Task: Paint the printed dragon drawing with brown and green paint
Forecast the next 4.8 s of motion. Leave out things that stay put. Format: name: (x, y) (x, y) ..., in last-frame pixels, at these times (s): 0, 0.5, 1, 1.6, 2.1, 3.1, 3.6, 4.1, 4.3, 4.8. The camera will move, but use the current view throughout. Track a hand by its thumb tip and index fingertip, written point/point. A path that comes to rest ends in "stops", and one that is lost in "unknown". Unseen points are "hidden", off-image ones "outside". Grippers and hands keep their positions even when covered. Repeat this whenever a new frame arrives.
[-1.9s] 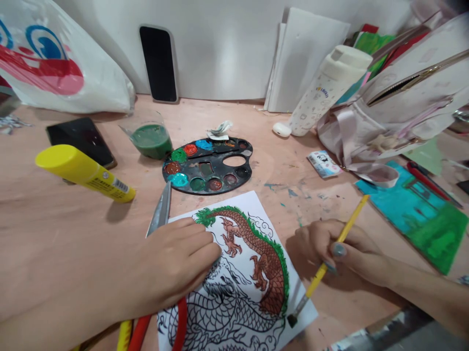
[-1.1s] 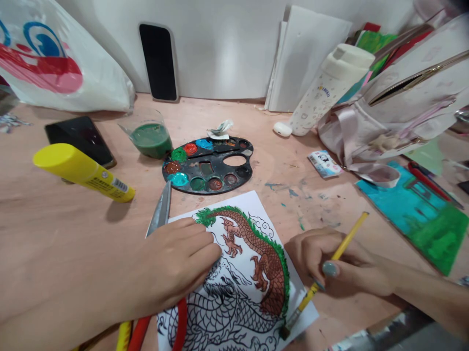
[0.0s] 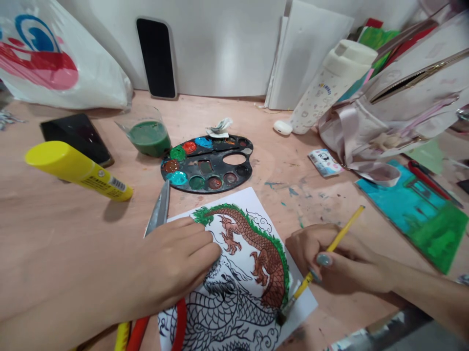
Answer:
yellow paintbrush: (321, 263) (332, 274) (347, 275) (350, 281) (362, 277) (346, 278) (341, 283) (341, 284) (340, 284) (346, 272)
left hand: (209, 254)/(213, 263) (209, 251)/(218, 257) (210, 251)/(220, 256) (209, 251)/(219, 256) (210, 252)/(219, 258) (210, 251)/(217, 258) (210, 253)/(216, 260) (211, 252)/(217, 258) (211, 251)/(218, 258) (212, 254)/(214, 261)
right hand: (318, 260)/(318, 280) (335, 286)/(329, 299) (350, 282)/(347, 301) (355, 307)/(344, 314) (358, 303)/(345, 312) (351, 311)/(339, 310) (351, 314)/(333, 316) (351, 317)/(333, 318) (351, 315)/(335, 319) (349, 286)/(335, 303)

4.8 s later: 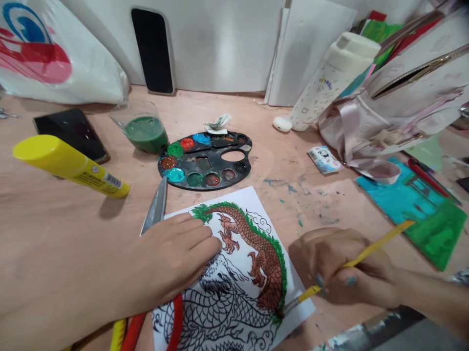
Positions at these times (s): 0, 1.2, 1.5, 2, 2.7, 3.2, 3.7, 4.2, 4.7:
yellow paintbrush: (343, 269) (338, 254) (361, 264) (371, 270) (362, 277) (363, 276) (372, 274) (374, 278) (376, 274)
right hand: (346, 283)/(332, 300) (334, 261)/(327, 280) (358, 280)/(337, 294) (362, 291)/(343, 305) (361, 300)/(337, 307) (362, 308)/(338, 311) (363, 292)/(346, 302) (366, 297)/(351, 305) (383, 296)/(356, 304)

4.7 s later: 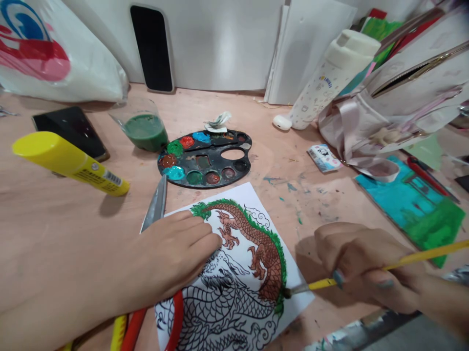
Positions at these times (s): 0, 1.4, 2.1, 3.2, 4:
yellow paintbrush: (374, 269) (353, 281) (348, 286) (357, 260) (352, 212)
right hand: (380, 290)/(354, 299) (352, 321)/(326, 314) (353, 321)/(330, 318) (356, 273)/(331, 289) (343, 210)/(318, 208)

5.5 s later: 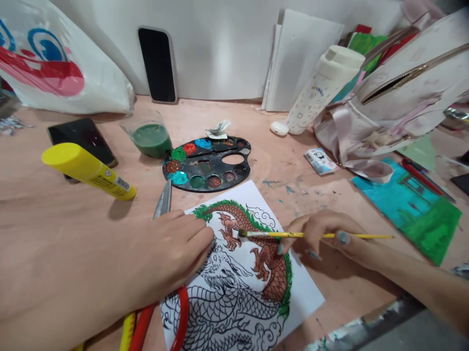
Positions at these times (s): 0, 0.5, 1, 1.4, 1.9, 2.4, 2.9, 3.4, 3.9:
yellow paintbrush: (315, 235) (315, 229) (309, 223) (311, 224) (310, 230) (318, 220) (312, 237) (362, 208) hidden
printed dragon drawing sheet: (232, 275) (232, 269) (232, 266) (232, 266) (231, 266) (240, 251) (233, 260) stops
left hand: (208, 239)/(197, 254) (209, 241)/(197, 256) (208, 240)/(199, 255) (208, 243)/(198, 256) (210, 241)/(204, 251) (208, 242)/(210, 248) (210, 241)/(208, 249) (207, 243)/(204, 254) (209, 241)/(204, 253)
right hand: (344, 241)/(316, 264) (339, 239)/(309, 251) (327, 235)/(299, 240) (327, 236)/(299, 241) (327, 236)/(300, 245) (329, 219)/(303, 231) (330, 250)/(299, 255) (330, 213)/(321, 212) unknown

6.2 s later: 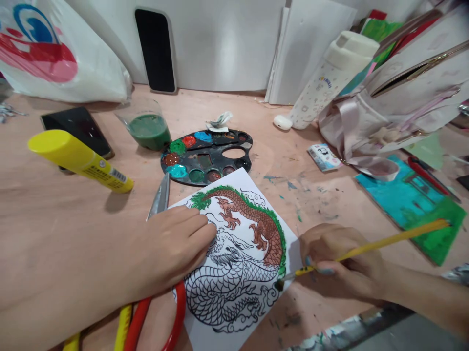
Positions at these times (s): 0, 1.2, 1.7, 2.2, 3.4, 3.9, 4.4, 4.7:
yellow paintbrush: (361, 252) (317, 230) (328, 235) (372, 254) (373, 252) (374, 255) (375, 261) (373, 255)
right hand: (317, 266)/(329, 277) (309, 242)/(307, 247) (312, 247)/(308, 257) (342, 290)/(339, 282) (349, 261)/(335, 270) (343, 265)/(327, 274) (358, 273)/(334, 276) (349, 264)/(332, 276)

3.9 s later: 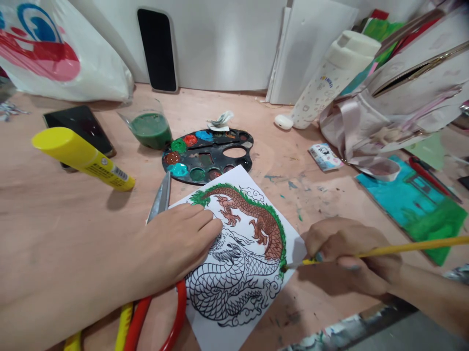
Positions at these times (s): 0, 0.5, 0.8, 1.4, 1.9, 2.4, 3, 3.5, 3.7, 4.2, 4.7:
yellow paintbrush: (374, 253) (375, 258) (373, 253) (374, 249) (371, 238) (373, 232) (375, 228) (371, 217) (374, 216) (365, 261) (363, 278)
right hand: (343, 263)/(327, 272) (358, 270)/(334, 274) (349, 262)/(332, 274) (350, 251)/(332, 266) (336, 241)/(322, 258) (343, 236)/(328, 250) (354, 229)/(334, 237) (356, 221)/(333, 229) (354, 220)/(335, 236) (340, 278)/(321, 282) (331, 297)/(309, 289)

